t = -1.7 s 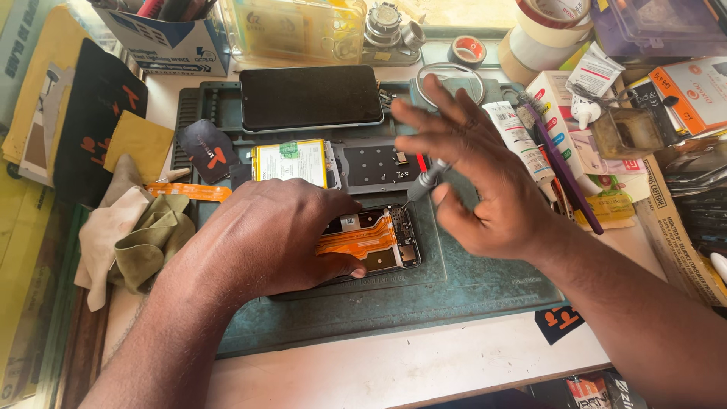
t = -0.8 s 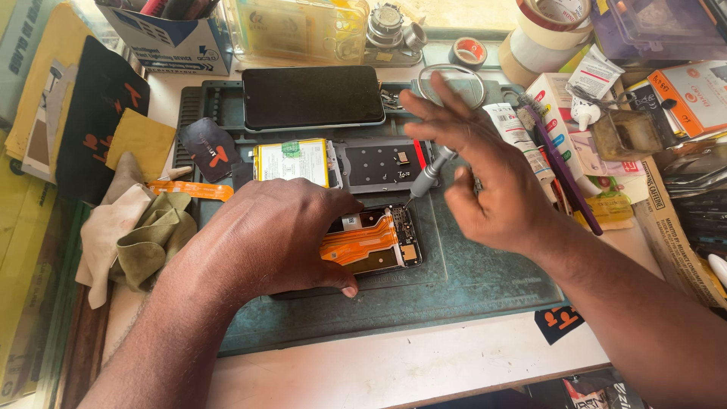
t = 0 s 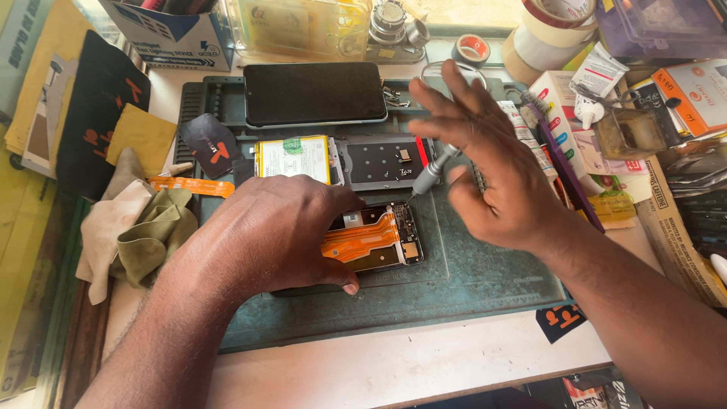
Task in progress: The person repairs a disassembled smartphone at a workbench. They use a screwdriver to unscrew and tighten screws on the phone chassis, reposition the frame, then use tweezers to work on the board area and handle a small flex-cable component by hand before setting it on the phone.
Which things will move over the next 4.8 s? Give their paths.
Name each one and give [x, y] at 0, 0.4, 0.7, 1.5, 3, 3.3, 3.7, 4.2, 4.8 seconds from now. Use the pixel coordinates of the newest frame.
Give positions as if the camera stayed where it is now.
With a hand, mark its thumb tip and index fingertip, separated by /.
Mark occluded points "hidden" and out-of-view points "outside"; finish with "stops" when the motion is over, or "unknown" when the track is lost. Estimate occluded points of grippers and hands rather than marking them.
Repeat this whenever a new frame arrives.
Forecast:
silver precision screwdriver: [433, 170] [428, 169] [429, 166] [423, 157] [418, 167] [417, 161] [420, 168] [421, 162] [420, 160]
right hand: [462, 173]/[412, 125] [453, 175]/[408, 124] [406, 198]/[413, 115] [417, 176]/[414, 99] [397, 193]/[389, 137] [417, 181]/[397, 124] [420, 184]/[401, 131] [419, 184]/[403, 120] [420, 176]/[398, 128]

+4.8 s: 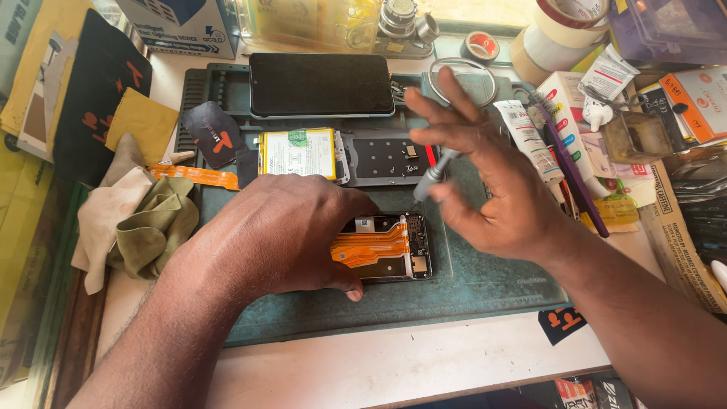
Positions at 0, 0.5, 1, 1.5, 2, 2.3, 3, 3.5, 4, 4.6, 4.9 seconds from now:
silver precision screwdriver: [435, 173] [435, 171] [432, 173] [431, 176] [445, 158] [454, 134] [465, 120] [438, 185] [432, 208] [470, 120] [469, 120]
left hand: [354, 299]/[363, 225] [353, 299]/[363, 222] [353, 298]/[361, 226] [353, 298]/[365, 227] [351, 299]/[359, 224] [369, 276]/[357, 205] [369, 286]/[365, 215] [356, 293]/[361, 223] stops
right hand: [434, 188]/[415, 140] [432, 186]/[417, 129] [434, 189]/[417, 135] [419, 205]/[415, 135] [438, 178]/[444, 94] [446, 150]/[461, 85] [462, 120]/[460, 118] [425, 215]/[420, 197] [418, 239]/[416, 216] [463, 119]/[470, 111] [463, 118]/[467, 115]

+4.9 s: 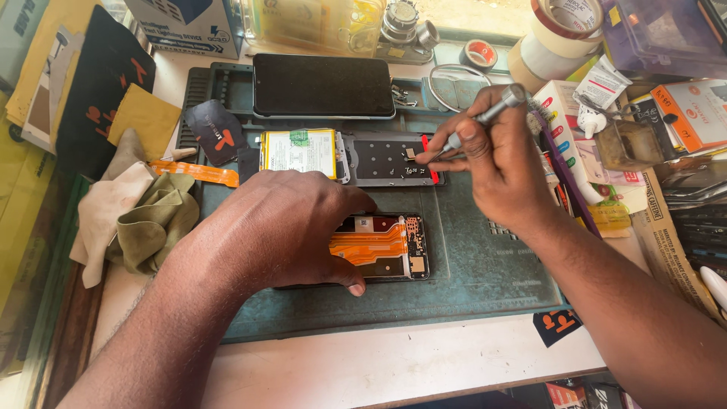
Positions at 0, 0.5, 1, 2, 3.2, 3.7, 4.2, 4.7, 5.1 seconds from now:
silver precision screwdriver: [474, 124] [433, 204] [432, 202] [473, 122] [432, 194] [441, 190] [470, 136] [474, 128] [433, 186]
right hand: [468, 121]/[471, 119] [423, 238]/[423, 212] [422, 237]/[423, 209] [469, 120]/[473, 116] [420, 226]/[423, 194] [431, 224]/[428, 169] [459, 140]/[470, 121] [468, 126]/[472, 116] [421, 209]/[423, 182]

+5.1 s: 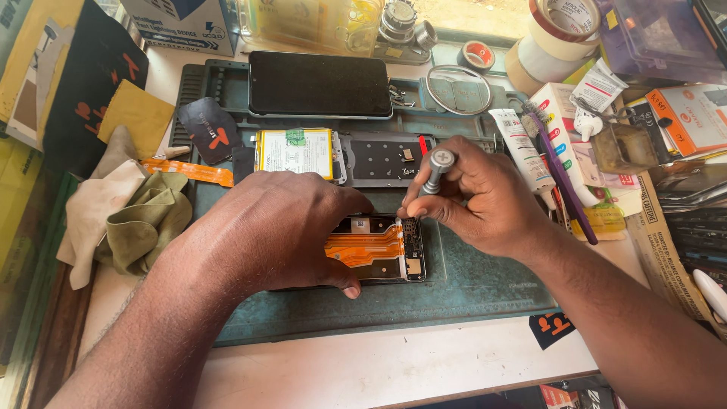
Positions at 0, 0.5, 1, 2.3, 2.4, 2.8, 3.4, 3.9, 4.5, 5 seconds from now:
silver precision screwdriver: [433, 181] [446, 168] [438, 177] [438, 191] [441, 192] [440, 193] [403, 272] [408, 270] [463, 199] [435, 253]
right hand: [420, 203]/[422, 176] [426, 192]/[431, 171] [422, 201]/[423, 179] [435, 209]/[426, 167] [436, 216]/[430, 175] [425, 220]/[413, 167] [414, 268]/[398, 258] [438, 279]/[398, 283] [458, 214]/[457, 194] [446, 267]/[429, 233]

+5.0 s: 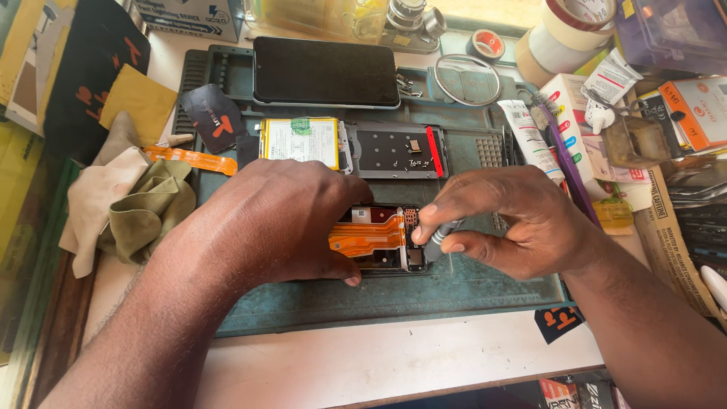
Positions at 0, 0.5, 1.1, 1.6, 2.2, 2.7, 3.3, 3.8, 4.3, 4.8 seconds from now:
silver precision screwdriver: [437, 239] [445, 234] [443, 239] [440, 242] [452, 249] [457, 255] [462, 261] [469, 256] [513, 176] [494, 234]
left hand: [350, 285]/[353, 217] [353, 285]/[357, 212] [354, 285]/[359, 214] [354, 285]/[361, 215] [355, 286]/[363, 214] stops
right hand: [448, 254]/[432, 218] [444, 254]/[429, 218] [446, 258]/[431, 222] [445, 261]/[431, 227] [452, 279]/[442, 238] [456, 287]/[449, 262] [444, 290]/[419, 250] [449, 275]/[419, 235] [470, 205]/[468, 126] [481, 275]/[458, 225]

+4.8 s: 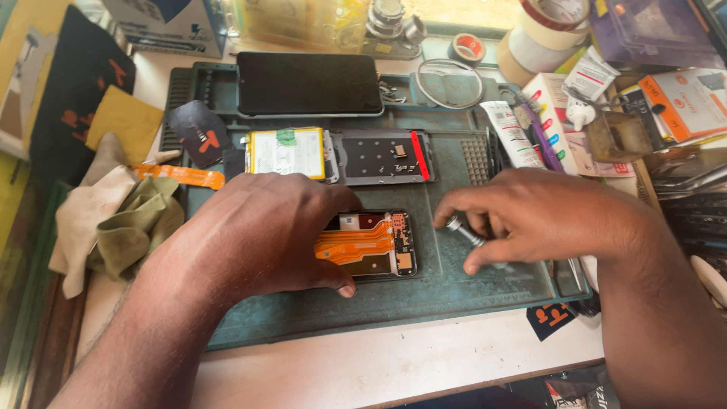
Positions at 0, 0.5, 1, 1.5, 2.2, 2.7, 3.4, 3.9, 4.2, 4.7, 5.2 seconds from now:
silver precision screwdriver: [466, 233] [502, 288] stops
open phone chassis with orange flex cable: [338, 247] [338, 249] [338, 250] [328, 259] [309, 274] [306, 271] [309, 263] stops
thin metal pry tool: hidden [568, 246] [568, 246] [570, 258] [669, 292] [506, 353] outside stops
left hand: [346, 292]/[348, 218] [350, 293]/[348, 211] [349, 281]/[349, 218] [343, 297]/[353, 222] [326, 316]/[337, 232] [356, 305]/[350, 197] [371, 285]/[328, 228] [368, 285]/[330, 224] stops
right hand: [466, 275]/[443, 225] [488, 176]/[502, 151] [566, 180]/[580, 174] [564, 232]/[569, 223] [652, 264]/[640, 272] [447, 334]/[453, 323] [404, 347]/[412, 336] [403, 342]/[417, 336] stops

